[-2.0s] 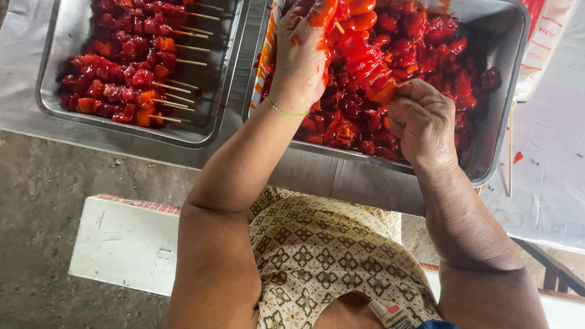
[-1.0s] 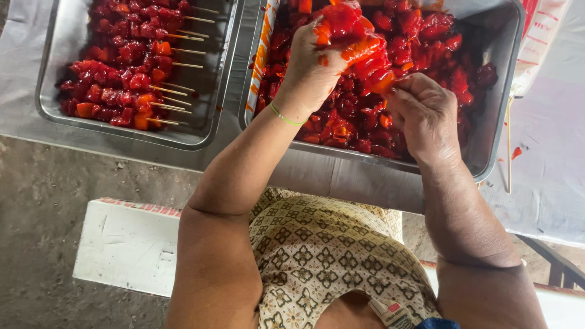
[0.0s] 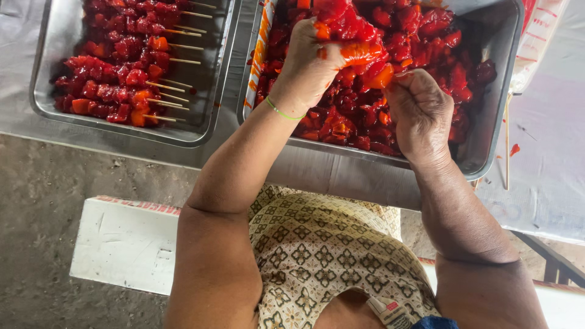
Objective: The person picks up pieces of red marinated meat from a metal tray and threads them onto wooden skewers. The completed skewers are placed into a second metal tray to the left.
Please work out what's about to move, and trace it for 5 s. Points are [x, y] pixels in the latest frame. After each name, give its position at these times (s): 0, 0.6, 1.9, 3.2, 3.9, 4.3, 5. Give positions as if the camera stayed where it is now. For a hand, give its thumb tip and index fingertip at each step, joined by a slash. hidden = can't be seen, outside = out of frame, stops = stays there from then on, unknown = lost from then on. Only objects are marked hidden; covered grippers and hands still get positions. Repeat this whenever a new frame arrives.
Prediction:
wooden skewer loaded with red meat and an orange chunk: [361, 50] [442, 32] [462, 40] [444, 19] [402, 28] [385, 38] [380, 40]
red marinated meat piece: [336, 15] hidden hidden hidden [378, 3] [361, 19] [358, 22]
red marinated meat piece: hidden hidden [323, 65] [338, 51] outside outside outside
left hand: [346, 44]/[366, 36] [325, 51]/[328, 40] [296, 63]/[325, 45] [333, 61]/[330, 56] outside outside outside/[316, 2]
right hand: [393, 86]/[390, 90] [472, 62]/[471, 62] [487, 63]/[487, 60] [472, 67]/[471, 67] [448, 76]/[442, 69] [434, 79]/[429, 74] [427, 80]/[423, 82]

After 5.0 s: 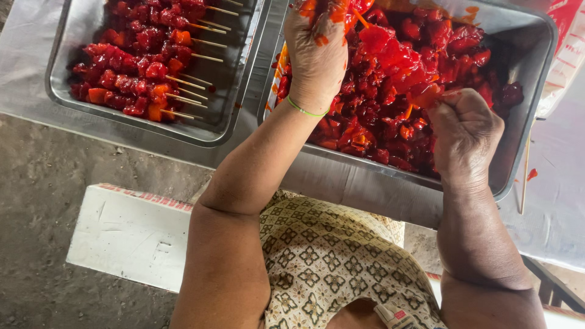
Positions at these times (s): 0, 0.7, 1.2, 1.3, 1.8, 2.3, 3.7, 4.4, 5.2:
wooden skewer loaded with red meat and an orange chunk: [399, 60] [386, 68] [386, 66] [385, 67] [381, 73] [376, 74] [379, 56] [388, 41] [164, 74]
red marinated meat piece: [377, 39] [368, 44] [369, 41] [368, 42] [371, 52] [369, 56] [371, 38] [379, 13] [165, 61]
red marinated meat piece: [346, 9] [352, 16] [358, 25] [359, 27] [365, 35] [364, 36] [364, 19] outside [142, 60]
left hand: [339, 8]/[339, 16] outside/[329, 25] [341, 10]/[341, 32] [343, 9]/[344, 35] [351, 12]/[353, 38] [348, 7]/[349, 39] outside/[353, 19] [347, 51]/[362, 36] unknown
right hand: [439, 104]/[435, 105] [427, 108]/[423, 114] [428, 109]/[423, 113] [428, 110]/[424, 114] [417, 115]/[410, 118] [408, 113]/[409, 112] [412, 99]/[408, 100] [432, 98]/[429, 94] [258, 82]/[249, 80]

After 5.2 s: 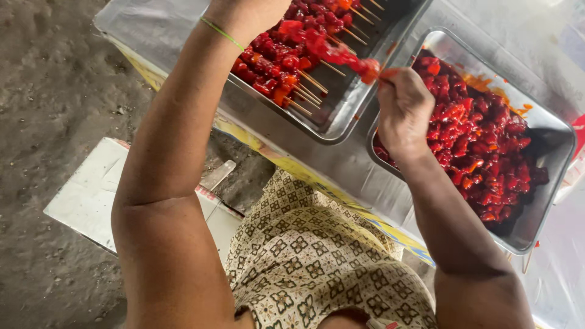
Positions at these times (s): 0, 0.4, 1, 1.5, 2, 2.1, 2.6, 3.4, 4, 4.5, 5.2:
wooden skewer loaded with red meat and an orange chunk: [329, 49] [286, 37] [300, 25] stops
thin wooden skewer: hidden hidden hidden hidden hidden [509, 207] outside hidden hidden hidden outside
right hand: [386, 84]/[383, 80] [324, 59]/[320, 54] [329, 74]/[329, 64] [526, 173]/[532, 168] [517, 216]/[519, 223] [511, 204]/[511, 214] outside outside outside/[573, 177] outside/[579, 180] outside

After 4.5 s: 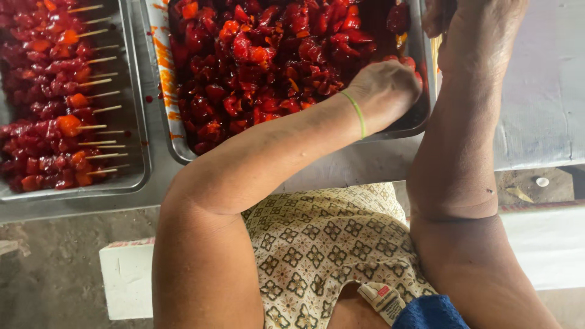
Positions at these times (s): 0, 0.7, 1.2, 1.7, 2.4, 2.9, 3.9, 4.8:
thin wooden skewer: hidden outside outside outside outside [286, 11] [293, 31] [272, 19]
red marinated meat piece: hidden hidden hidden hidden [261, 26] outside [245, 14] outside
left hand: [399, 91]/[406, 87] outside outside [258, 29]/[245, 36] [259, 49]/[256, 51] outside [219, 20]/[227, 17] outside
right hand: outside/[447, 7] outside [367, 43]/[361, 41] [393, 13]/[389, 13] [388, 16]/[380, 19] [353, 43]/[344, 40] [360, 49]/[352, 47] [337, 54]/[326, 50]

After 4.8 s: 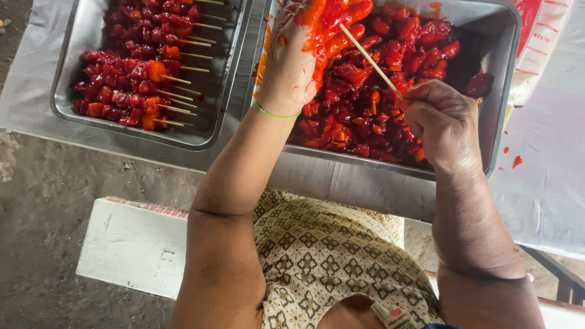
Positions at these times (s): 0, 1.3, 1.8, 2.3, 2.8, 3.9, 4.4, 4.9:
thin wooden skewer: [367, 57] [362, 64] [365, 38] [466, 27] [491, 48] [367, 53] [364, 55] [359, 53]
red marinated meat piece: [332, 16] [350, 32] [375, 44] [462, 47] [489, 54] [395, 81] [393, 83] [386, 82]
red marinated meat piece: hidden hidden hidden hidden [365, 66] [320, 20] [322, 23] [323, 24]
left hand: outside [334, 21]/[360, 25] [371, 38]/[382, 26] [372, 43]/[371, 31] [347, 74]/[350, 72] [309, 15]/[310, 7] [313, 7]/[312, 14] [310, 1]/[321, 3]
right hand: [413, 105]/[405, 99] [394, 113]/[392, 102] [394, 105]/[391, 100] [461, 76]/[469, 80] [490, 68]/[490, 73] [414, 99]/[413, 104] [413, 101]/[411, 103] [406, 100]/[404, 105]

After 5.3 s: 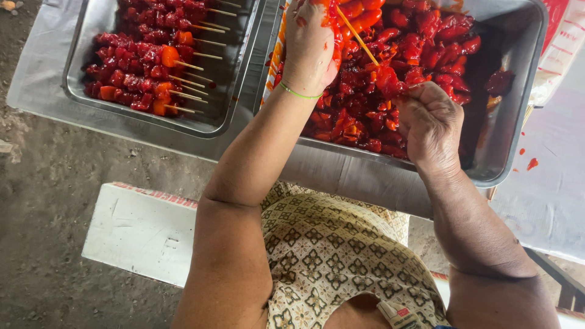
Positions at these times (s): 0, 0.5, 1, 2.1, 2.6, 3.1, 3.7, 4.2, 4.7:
thin wooden skewer: [365, 48] [355, 56] [368, 50] [386, 46] [387, 49] [477, 33] [459, 31] [402, 33] [375, 41]
red marinated meat piece: [388, 81] [375, 92] [385, 83] [404, 78] [403, 75] [477, 47] [463, 53] [421, 65] [407, 75]
red marinated meat piece: [335, 14] [337, 15] [348, 17] [396, 56] [398, 60] [475, 31] [460, 31] [411, 45] [394, 57]
red marinated meat piece: hidden hidden hidden hidden hidden hidden [333, 38] [349, 1] [321, 6]
left hand: outside outside outside [392, 29]/[410, 35] [399, 40]/[409, 33] [321, 19]/[319, 18] [332, 41]/[325, 27] outside outside
right hand: [407, 102]/[406, 106] [391, 113]/[388, 113] [399, 107]/[402, 108] [406, 98]/[402, 97] [410, 93]/[408, 93] [482, 75]/[485, 73] [473, 84]/[474, 83] [439, 92]/[433, 88] [427, 96]/[424, 96]

